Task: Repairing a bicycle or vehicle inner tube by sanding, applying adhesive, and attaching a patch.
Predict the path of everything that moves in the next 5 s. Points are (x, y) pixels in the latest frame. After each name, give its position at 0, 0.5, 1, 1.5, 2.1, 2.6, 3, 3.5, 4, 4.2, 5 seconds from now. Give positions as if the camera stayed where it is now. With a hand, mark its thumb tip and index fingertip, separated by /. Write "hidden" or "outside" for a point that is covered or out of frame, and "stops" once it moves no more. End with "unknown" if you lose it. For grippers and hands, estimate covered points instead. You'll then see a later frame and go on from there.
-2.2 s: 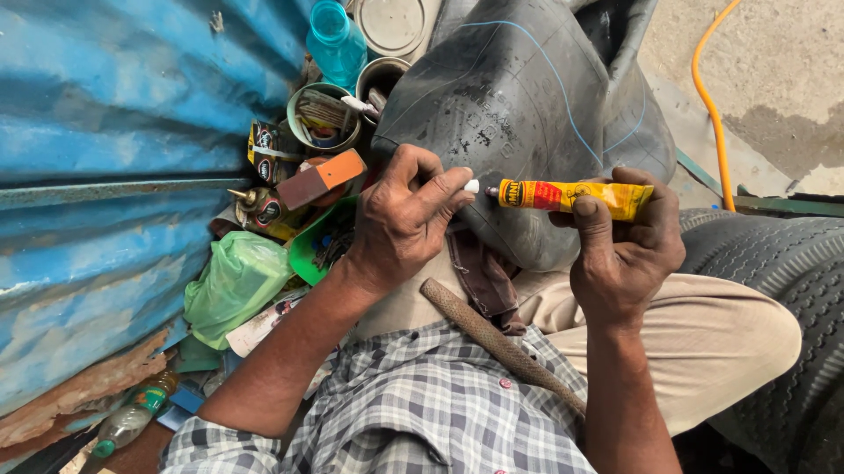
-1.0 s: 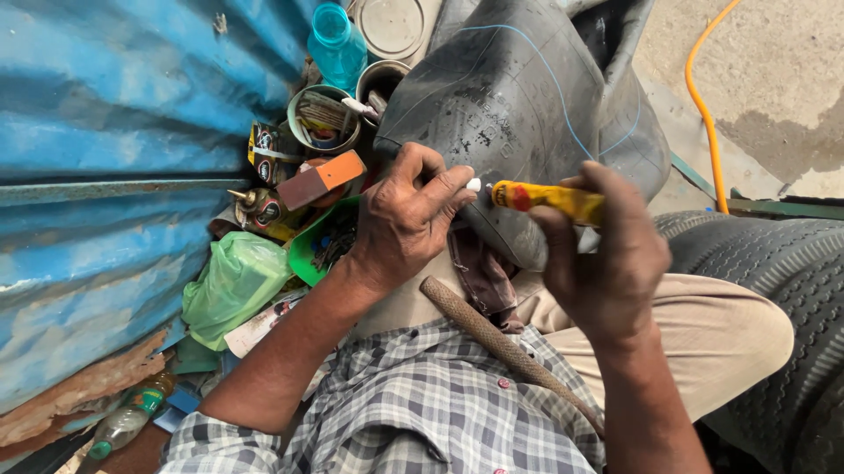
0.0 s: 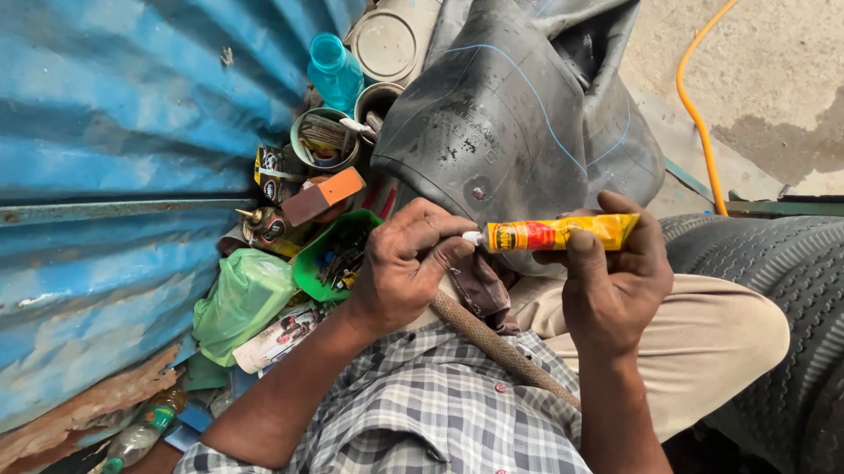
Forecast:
yellow glue tube: (557, 234) (535, 239) (523, 238) (512, 239) (249, 240) (316, 276) (324, 264) stops
small white cap: (471, 238) (459, 243) (459, 240) (450, 241) (264, 268) (308, 285) (309, 282) stops
left hand: (472, 246)/(473, 227) (460, 254)/(459, 237) (454, 260)/(443, 219) (454, 254)/(446, 234) (287, 256)/(271, 245) (325, 287)/(309, 276) (349, 224)/(349, 226) (386, 221)/(388, 228) stops
right hand: (587, 235)/(602, 199) (575, 238)/(585, 204) (571, 235)/(578, 200) (561, 227)/(566, 194) (522, 206)/(543, 152) (531, 212)/(535, 191) (479, 238)/(490, 192) (468, 239)/(480, 192) (474, 236)/(487, 189) (466, 234)/(479, 186) (472, 236)/(488, 192)

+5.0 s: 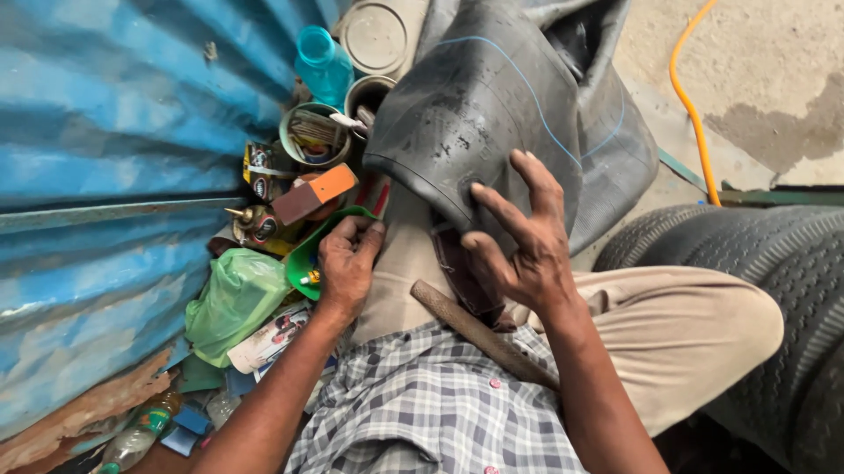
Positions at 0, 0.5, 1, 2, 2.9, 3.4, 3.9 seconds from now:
right hand: (464, 237)/(479, 191) (451, 237)/(465, 189) (465, 242)/(476, 201) (458, 249)/(467, 205) (462, 237)/(477, 188) (464, 228)/(483, 181) (453, 230)/(467, 183)

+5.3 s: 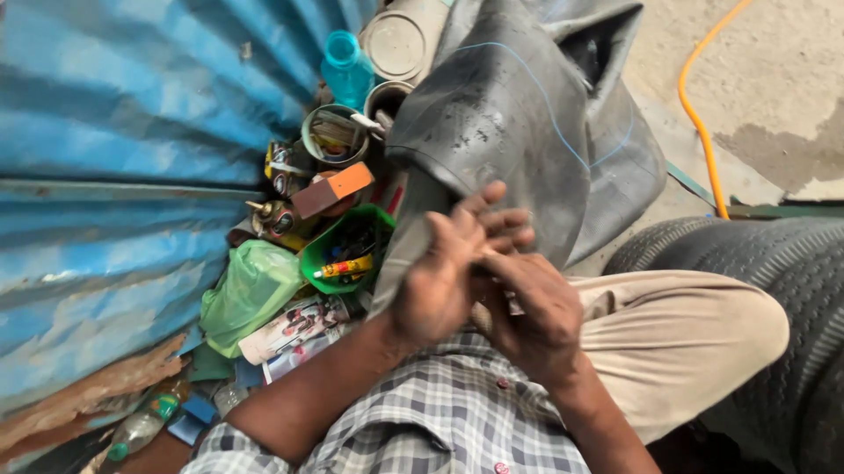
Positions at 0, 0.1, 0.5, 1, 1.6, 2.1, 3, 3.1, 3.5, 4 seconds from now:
round rubber patch: hidden hidden (519, 272) (514, 282) (513, 280) (511, 288) (521, 280) (515, 279) (527, 281) (526, 271)
blue patch backing film: hidden hidden (527, 268) (505, 282) (500, 280) (497, 288) (503, 280) (499, 278) (507, 281) (507, 274)
left hand: (430, 219)/(505, 194) (483, 262)/(513, 229) (515, 282)/(523, 264) (498, 276)/(509, 262) (509, 284)/(512, 257) (504, 275)/(505, 261) (512, 285)/(520, 281) (508, 278)/(515, 277) (515, 283)/(524, 280) (517, 271)/(521, 269)
right hand: (472, 290)/(479, 258) (506, 278)/(510, 255) (535, 284)/(537, 266) (537, 283)/(536, 262) (527, 285)/(540, 249) (551, 276)/(543, 263) (535, 282)/(545, 260) (541, 282)/(564, 258) (531, 291)/(563, 248) (659, 264)/(706, 229)

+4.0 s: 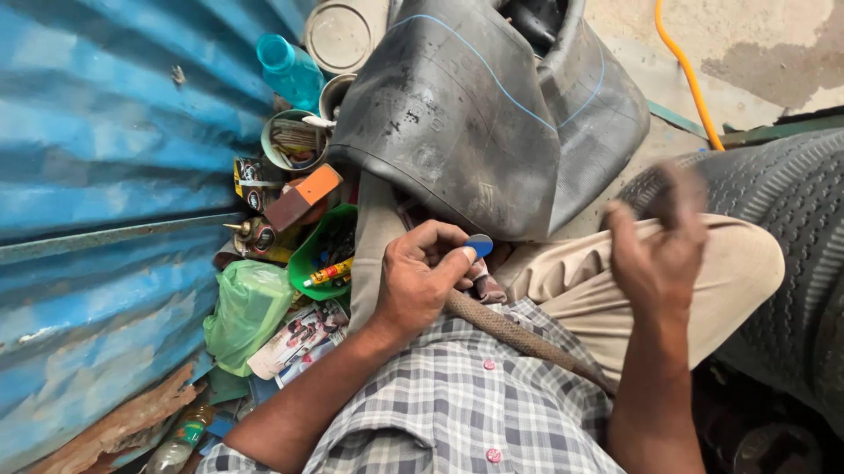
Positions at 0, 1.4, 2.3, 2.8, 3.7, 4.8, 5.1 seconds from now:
round rubber patch: (479, 245) (482, 256) (478, 259) (475, 260) (438, 164) (428, 167) (428, 164)
blue patch backing film: (479, 248) (486, 253) (549, 211) (586, 187) stops
black rubber inner tube: (485, 113) (485, 113) (485, 113) (485, 113) (466, 93) stops
left hand: (469, 248)/(474, 245) (478, 249)/(475, 234) (454, 250)/(449, 240) (451, 255)/(448, 244) (364, 162)/(371, 191) (364, 164)/(375, 188) (367, 163)/(376, 184)
right hand: (614, 205)/(650, 158) (502, 261)/(511, 229) (503, 280)/(511, 270) (478, 273)/(460, 264) (445, 149)/(454, 107) (430, 150)/(439, 108) (405, 164)/(457, 50)

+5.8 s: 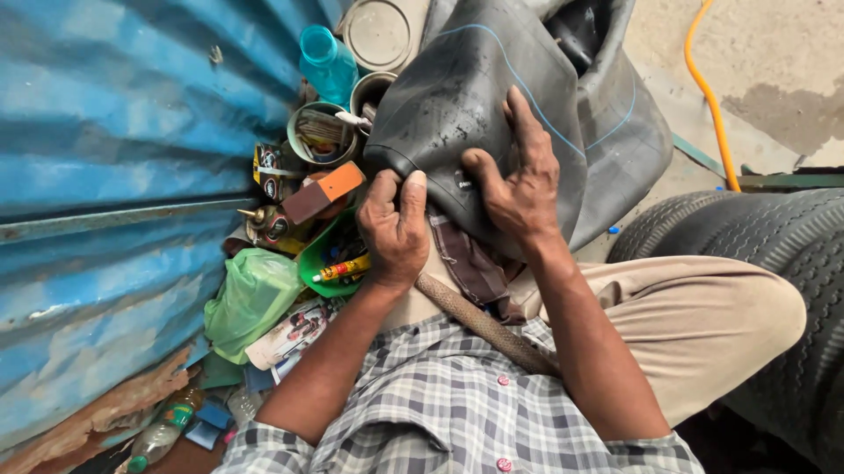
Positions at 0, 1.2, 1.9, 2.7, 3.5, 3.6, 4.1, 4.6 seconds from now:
round rubber patch: (464, 178) (466, 150) (472, 174) (491, 175) stops
green plastic bag: (251, 300) (251, 300) (251, 300) (253, 291) (274, 343) (279, 339) (288, 363) (289, 361)
black rubber inner tube: (514, 128) (455, 82) (455, 89) (476, 94) stops
left hand: (417, 179)/(414, 196) (417, 167)/(417, 177) (414, 176)/(411, 184) (273, 306)/(221, 274) (307, 347)/(301, 326) (309, 344)/(310, 321) (329, 352)/(327, 326) (309, 351)/(313, 324)
right hand: (464, 155)/(518, 90) (468, 136)/(505, 72) (478, 169)/(504, 103) (601, 230)/(607, 213) (575, 240)/(581, 222) stops

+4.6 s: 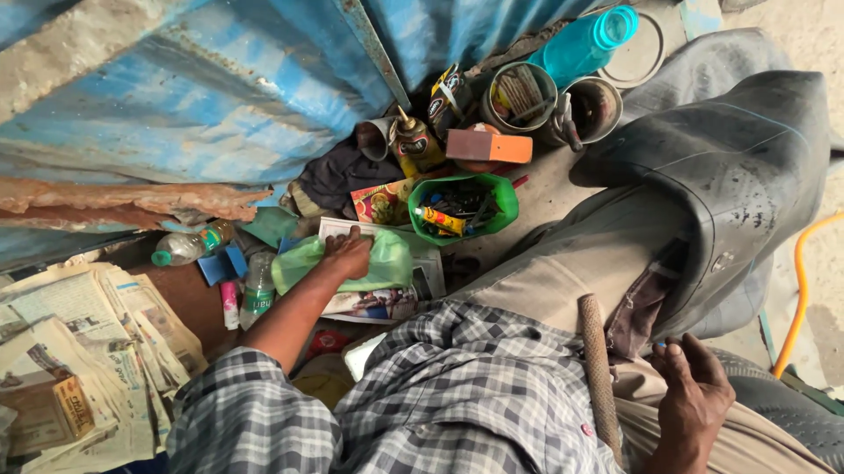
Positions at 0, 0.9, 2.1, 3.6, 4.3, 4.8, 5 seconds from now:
green plastic bag: (346, 262) (375, 241) stops
yellow and black OMNI packet: (447, 97) (447, 93) (736, 330) (680, 366) (656, 360) (653, 362) (650, 364)
left hand: (355, 264)/(369, 244) (435, 115)/(438, 109) (639, 327)/(640, 272) (609, 351)/(619, 297) (586, 354)/(599, 326) (585, 355)/(594, 328) (590, 362)/(602, 342)
right hand: (674, 348)/(684, 336) (687, 363)/(697, 349) (675, 345)/(684, 308) (610, 368)/(612, 329) (612, 362)/(610, 347) (610, 366)/(613, 355) (602, 366)/(606, 349)

